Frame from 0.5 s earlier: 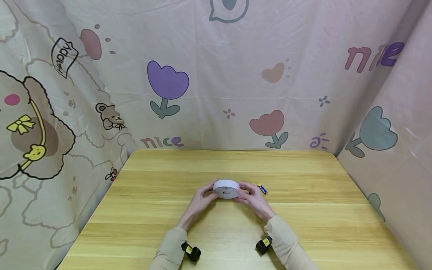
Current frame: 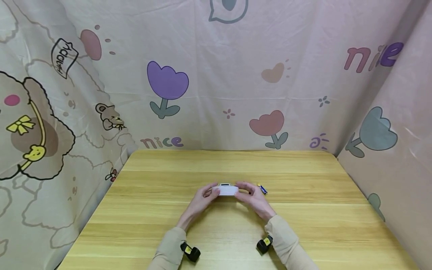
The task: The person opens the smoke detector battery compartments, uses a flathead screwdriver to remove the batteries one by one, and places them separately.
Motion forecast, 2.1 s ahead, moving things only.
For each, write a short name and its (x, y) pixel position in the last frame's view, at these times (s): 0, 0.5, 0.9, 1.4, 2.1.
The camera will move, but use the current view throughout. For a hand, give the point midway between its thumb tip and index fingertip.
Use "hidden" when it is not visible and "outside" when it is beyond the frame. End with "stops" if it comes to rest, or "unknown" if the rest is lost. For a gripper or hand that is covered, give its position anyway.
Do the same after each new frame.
white round smoke detector: (226, 190) (227, 196) (227, 198) stops
left hand: (214, 188) (215, 193) (216, 197) (217, 200) (217, 202)
right hand: (232, 191) (231, 197) (229, 200) (228, 203) (228, 204)

